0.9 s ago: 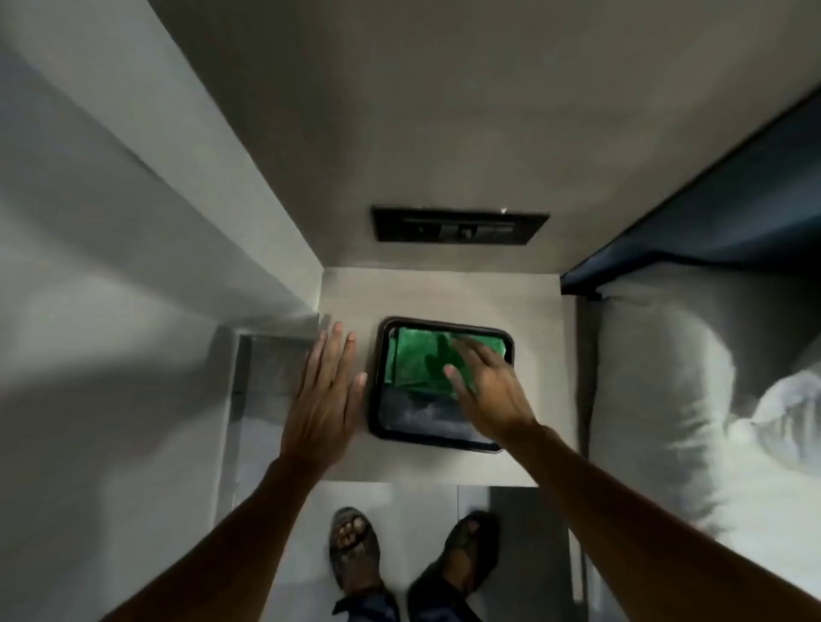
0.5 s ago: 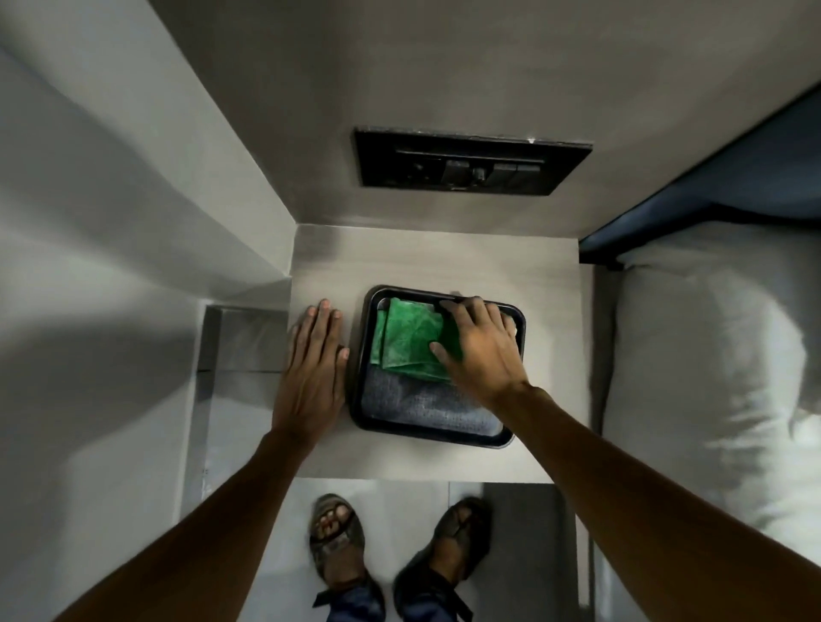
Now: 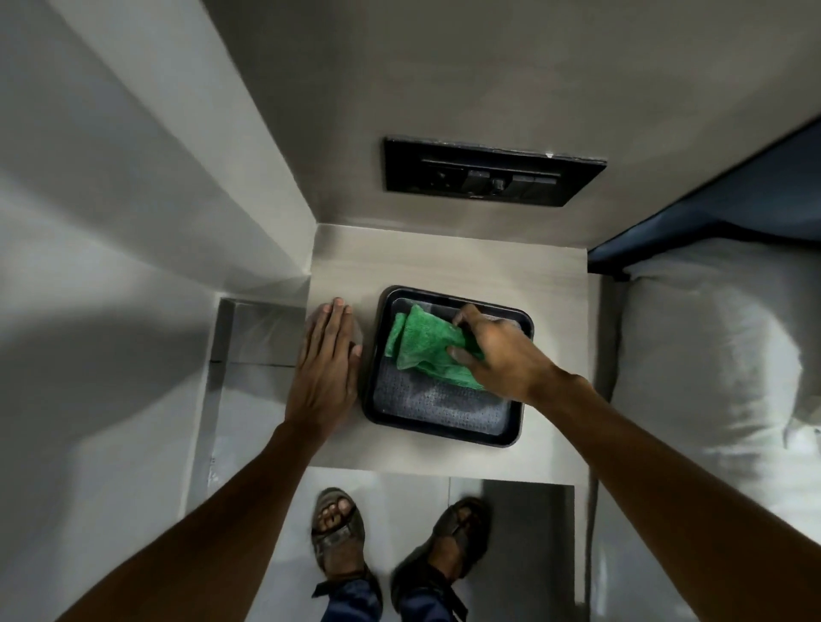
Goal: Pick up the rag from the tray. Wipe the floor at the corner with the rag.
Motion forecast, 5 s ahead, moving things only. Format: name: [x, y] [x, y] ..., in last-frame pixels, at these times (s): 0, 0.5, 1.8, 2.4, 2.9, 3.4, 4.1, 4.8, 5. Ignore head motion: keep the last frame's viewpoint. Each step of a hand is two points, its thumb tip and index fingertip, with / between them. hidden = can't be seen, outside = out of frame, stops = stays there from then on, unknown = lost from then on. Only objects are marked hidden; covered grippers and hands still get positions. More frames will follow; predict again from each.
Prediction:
green rag: [443, 348] [264, 379] [221, 479] [225, 452] [222, 478] [222, 488] [227, 491] [230, 453] [231, 432]
left hand: [349, 345]/[342, 309] [234, 440]/[214, 404] [252, 562]/[225, 559] [248, 572]/[217, 574] [251, 566]/[214, 572] [252, 567]/[215, 571] stops
right hand: [452, 349]/[456, 330] [288, 395]/[279, 369] [229, 508]/[214, 496] [232, 482]/[220, 467] [226, 509]/[214, 495] [216, 521]/[215, 514] [223, 517]/[214, 499] [229, 476]/[219, 453] [213, 464]/[220, 430]

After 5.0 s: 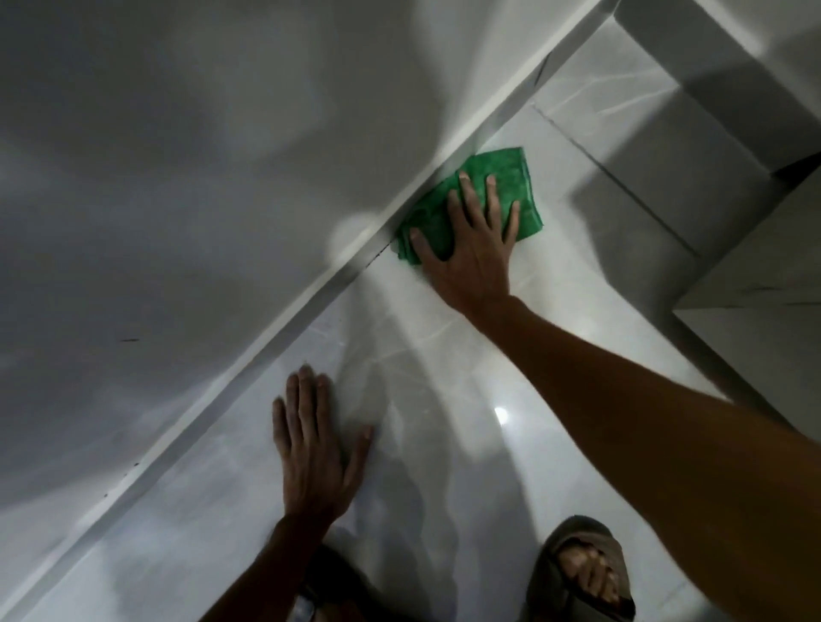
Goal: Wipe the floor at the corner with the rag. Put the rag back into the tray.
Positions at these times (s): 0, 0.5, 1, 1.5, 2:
green rag: [470, 207] [396, 336] [642, 568] hidden hidden
left hand: [364, 422]/[315, 378] [334, 470]/[295, 415] [408, 560]/[361, 413] unknown
right hand: [418, 230]/[452, 194] [375, 380]/[365, 350] [679, 568]/[643, 543] unknown

